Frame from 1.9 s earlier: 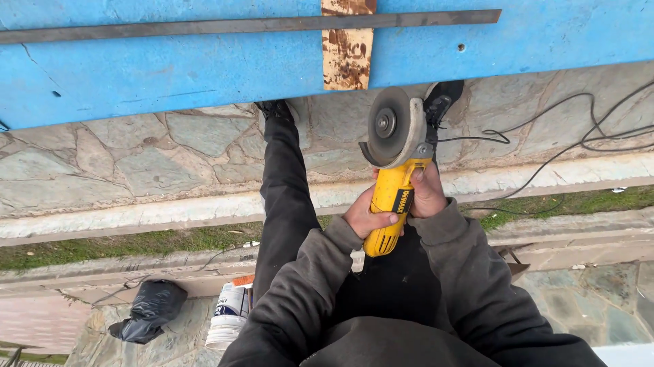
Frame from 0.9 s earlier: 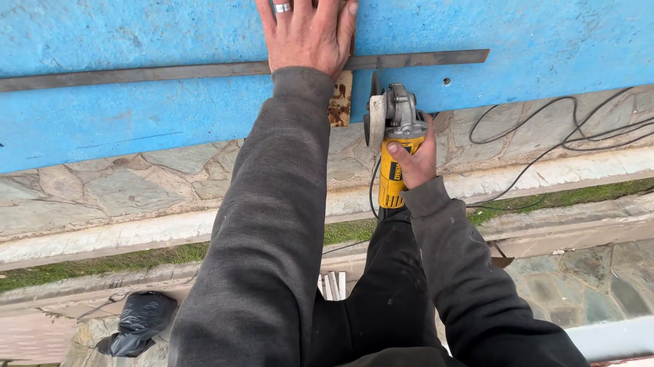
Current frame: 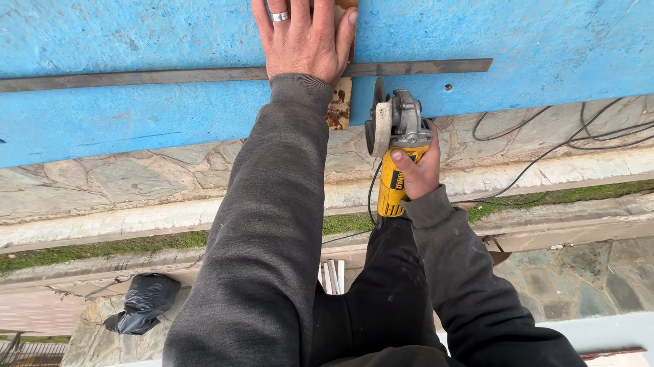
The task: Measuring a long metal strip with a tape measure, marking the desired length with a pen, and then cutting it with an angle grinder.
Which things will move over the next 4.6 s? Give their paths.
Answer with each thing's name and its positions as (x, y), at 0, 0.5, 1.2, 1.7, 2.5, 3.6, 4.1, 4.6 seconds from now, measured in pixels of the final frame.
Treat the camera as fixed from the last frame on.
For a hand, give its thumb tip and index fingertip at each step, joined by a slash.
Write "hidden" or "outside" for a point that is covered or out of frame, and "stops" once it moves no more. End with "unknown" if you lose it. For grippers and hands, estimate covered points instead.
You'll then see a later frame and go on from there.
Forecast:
yellow DeWalt angle grinder: (399, 152) (399, 152) (401, 149) (401, 148) (401, 143) stops
left hand: (352, 12)/outside (349, 12)/outside (346, 18)/outside (345, 19)/outside (333, 10)/outside stops
right hand: (395, 151)/(408, 117) (394, 149)/(407, 122) (395, 149)/(409, 120) (395, 146)/(411, 119) (395, 137)/(412, 112) (397, 131)/(414, 109) stops

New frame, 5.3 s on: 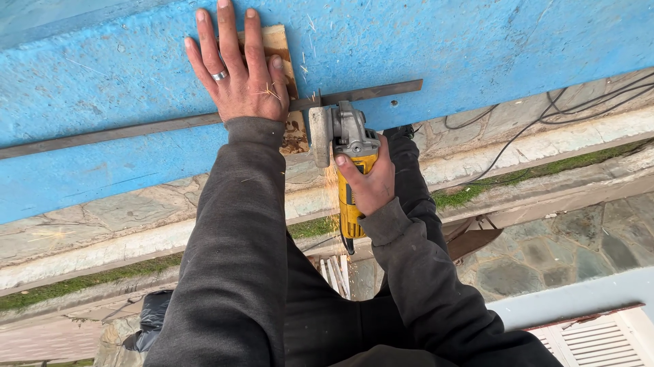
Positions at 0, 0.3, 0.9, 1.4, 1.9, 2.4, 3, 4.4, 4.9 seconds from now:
yellow DeWalt angle grinder: (350, 162) (351, 162) (356, 180) (353, 173) (354, 167) (352, 166) (353, 165) (354, 159) (353, 159)
right hand: (340, 158)/(356, 137) (340, 158)/(356, 136) (346, 174)/(361, 152) (342, 170)/(359, 147) (343, 166)/(359, 145) (342, 164)/(360, 141) (343, 162)/(360, 141) (343, 157)/(362, 129) (343, 156)/(364, 128)

